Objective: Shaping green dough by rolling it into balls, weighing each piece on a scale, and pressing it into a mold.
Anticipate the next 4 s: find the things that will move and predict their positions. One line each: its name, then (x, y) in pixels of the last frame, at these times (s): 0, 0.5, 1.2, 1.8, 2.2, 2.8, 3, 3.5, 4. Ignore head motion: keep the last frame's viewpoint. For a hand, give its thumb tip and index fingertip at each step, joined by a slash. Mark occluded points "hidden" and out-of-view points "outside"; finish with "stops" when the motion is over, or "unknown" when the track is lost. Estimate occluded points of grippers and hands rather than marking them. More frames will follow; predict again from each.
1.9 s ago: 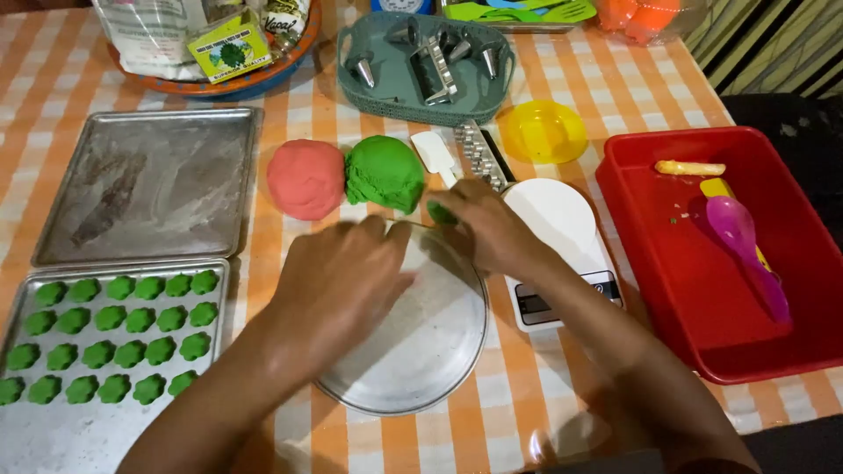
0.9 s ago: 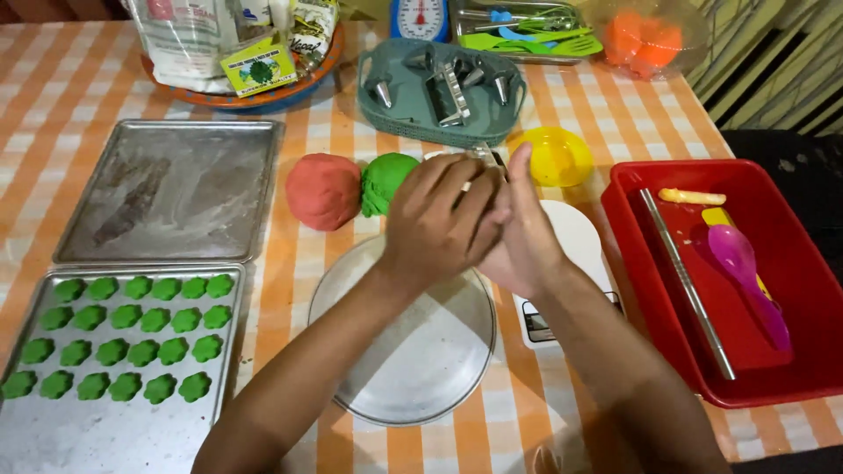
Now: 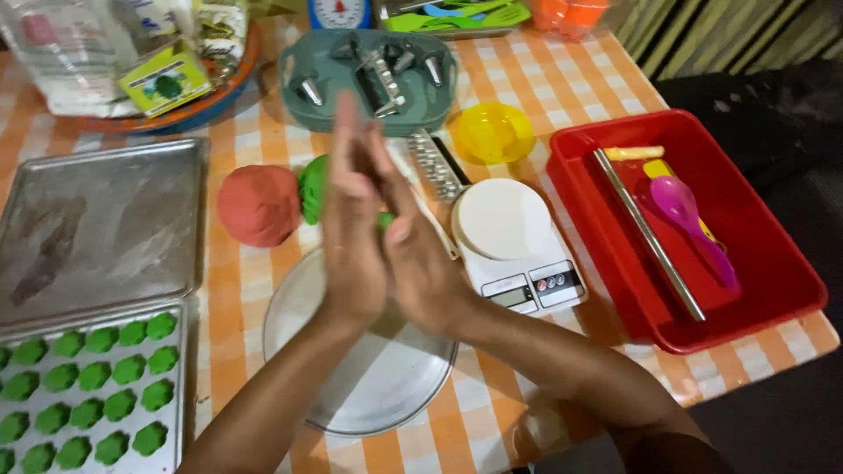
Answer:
small green dough ball: (385, 225) (391, 235) hidden hidden hidden (374, 241) (425, 217) (416, 218) (515, 189)
left hand: (371, 168)/(389, 140) (365, 189)/(369, 112) (403, 188)/(399, 143) (371, 179)/(380, 98) (405, 191)/(411, 141) (319, 172)/(344, 112) (402, 194)/(403, 145) (325, 163)/(335, 120) (517, 324)/(519, 299)
right hand: (398, 217)/(371, 134) (414, 222)/(398, 136) (450, 141)/(418, 85) (400, 222)/(356, 134) (452, 185)/(420, 66) (360, 250)/(330, 168) (381, 170)/(347, 115) (373, 206)/(382, 224) (504, 201)/(507, 195)

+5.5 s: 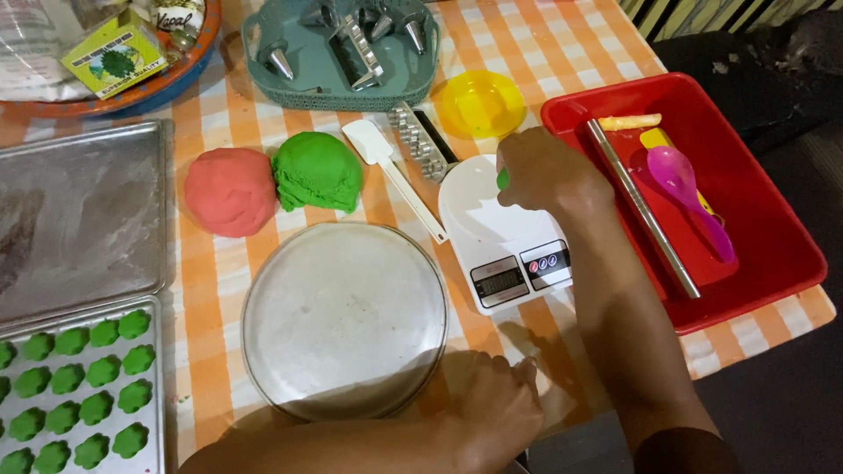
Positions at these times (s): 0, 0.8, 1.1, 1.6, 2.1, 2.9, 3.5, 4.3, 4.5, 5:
small green dough ball: (503, 179) (490, 184) (489, 183) (490, 197) stops
white spatula: (395, 178) (395, 178) (395, 178) (395, 178) (388, 167) (384, 135) (368, 159) (351, 183) (356, 195) (372, 201)
left hand: (517, 418)/(516, 410) (517, 422)/(516, 411) (515, 418)/(519, 407) (503, 397)/(499, 391) (364, 204)/(328, 211) (320, 198)/(325, 206) (319, 197)/(325, 207) (311, 211)/(319, 220) (297, 207)/(307, 212) (296, 205)/(286, 220)
right hand: (504, 200)/(513, 176) (486, 209)/(494, 175) (482, 206)/(496, 174) (476, 199)/(500, 175) (408, 205)/(400, 187) (430, 159)/(404, 135) (418, 163)/(378, 153) (394, 196)/(361, 187) (391, 207)/(364, 198) (407, 213)/(395, 215)

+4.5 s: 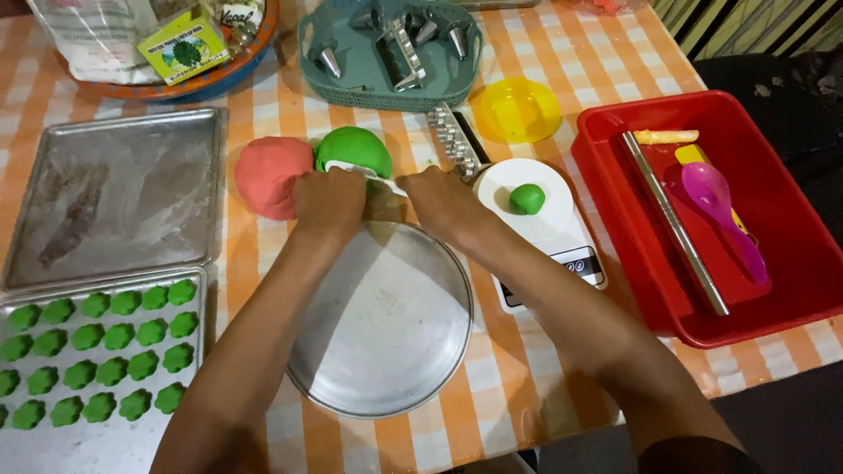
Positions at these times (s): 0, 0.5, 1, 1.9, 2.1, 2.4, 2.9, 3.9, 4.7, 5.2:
white spatula: (394, 187) (409, 193) (426, 170) (429, 172) (429, 172) (429, 172) (429, 172) (417, 157) (408, 174) (371, 176)
green dough chunk: hidden (342, 193) (372, 175) (516, 169) (522, 171) stops
left hand: (337, 194)/(346, 200) (341, 190)/(329, 204) (363, 184)/(362, 179) (442, 191)/(448, 149) (441, 197)/(443, 180) (468, 243)/(472, 241) (473, 229)/(474, 229) (343, 183)/(319, 185) (328, 197)/(330, 200) (335, 197)/(341, 190)
right hand: (427, 200)/(401, 190) (442, 207)/(430, 208) (435, 175)/(430, 164) (516, 167)/(528, 161) (528, 165)/(540, 160) (513, 153)/(526, 138) (526, 145)/(535, 130) (428, 198)/(427, 175) (428, 179)/(409, 163) (400, 188)/(390, 193)

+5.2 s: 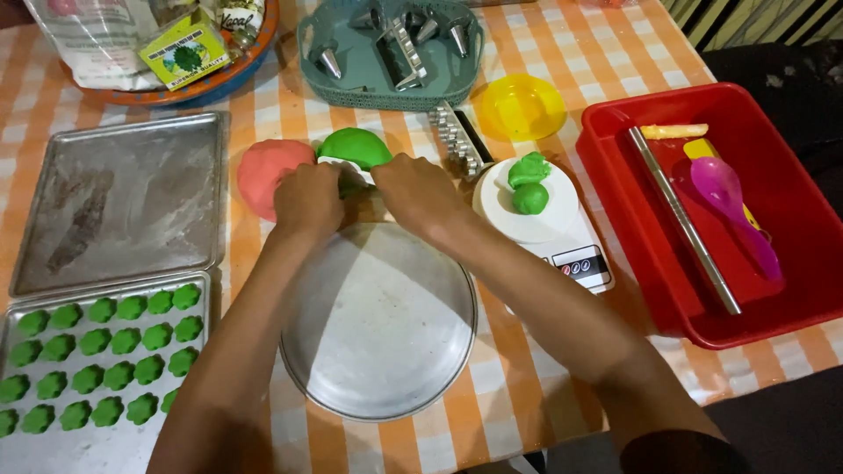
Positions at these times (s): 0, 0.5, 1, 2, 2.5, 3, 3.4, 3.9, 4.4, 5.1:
small green dough ball: (529, 199) (529, 199) (529, 199) (529, 199) (529, 199) (529, 199) (529, 199) (527, 195) (522, 183) (336, 133)
white spatula: (370, 178) (408, 197) (408, 155) (421, 174) stops
thin green dough strip: hidden (316, 179) (329, 151) (549, 156) (541, 170) (541, 170) (541, 170) hidden hidden hidden
left hand: (335, 199)/(341, 192) (306, 190)/(310, 187) (321, 166)/(330, 163) (409, 148)/(409, 125) (388, 126)/(394, 127) (374, 103)/(333, 153) (363, 107)/(360, 159) (358, 105)/(355, 156) (359, 105)/(353, 156) (319, 65)/(359, 82)
right hand: (399, 189)/(390, 194) (428, 198)/(430, 212) (417, 168)/(410, 149) (556, 159)/(556, 153) (557, 136)/(553, 130) (535, 137)/(546, 137) (545, 150)/(547, 135) (537, 211)/(523, 156) (524, 208)/(518, 174) (377, 147)/(377, 69)

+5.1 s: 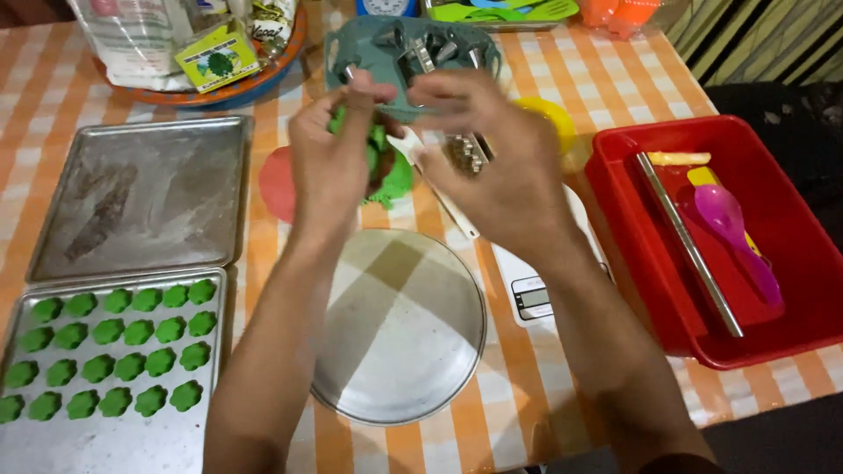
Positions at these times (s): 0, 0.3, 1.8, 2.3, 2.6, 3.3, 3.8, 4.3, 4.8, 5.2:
small green dough ball: (369, 138) (349, 146) (411, 139) (470, 169) (427, 136) (426, 136) (477, 169) (360, 163) (448, 154) (419, 170)
left hand: (364, 75)/(395, 92) (322, 64)/(355, 131) (424, 171)/(436, 72) (445, 140)/(419, 73) (465, 142)/(453, 94) (389, 139)/(389, 66) (442, 164)/(422, 54) (365, 114)/(387, 169) (456, 143)/(471, 124) (443, 149)/(456, 107)
right hand: (411, 153)/(420, 81) (402, 144)/(395, 139) (415, 183)/(398, 74) (510, 82)/(474, 153) (521, 85)/(412, 85) (428, 162)/(406, 83) (512, 75)/(477, 157) (445, 113)/(377, 124) (476, 121)/(419, 72) (428, 174)/(421, 71)

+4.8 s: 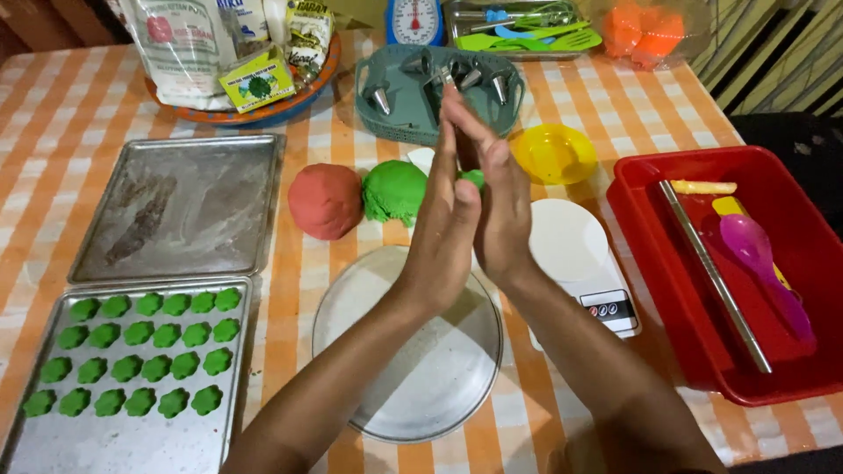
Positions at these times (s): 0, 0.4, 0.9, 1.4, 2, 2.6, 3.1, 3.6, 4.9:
small green dough ball: (472, 182) (444, 196) (454, 244) (450, 231) (443, 170) (412, 205) (486, 226) (410, 225) hidden
left hand: (479, 172)/(494, 154) (468, 178)/(481, 138) (425, 175)/(449, 232) (362, 181)/(404, 107) (481, 207)/(470, 147) (383, 136)/(426, 190) (433, 194)/(379, 105) (438, 195)/(437, 187) (467, 214)/(454, 169)
right hand: (500, 153)/(448, 106) (454, 201)/(449, 105) (502, 179)/(448, 119) (433, 237)/(417, 183) (529, 124)/(404, 128) (427, 195)/(421, 126) (540, 129)/(494, 213) (496, 123)/(397, 146) (494, 125)/(403, 177)

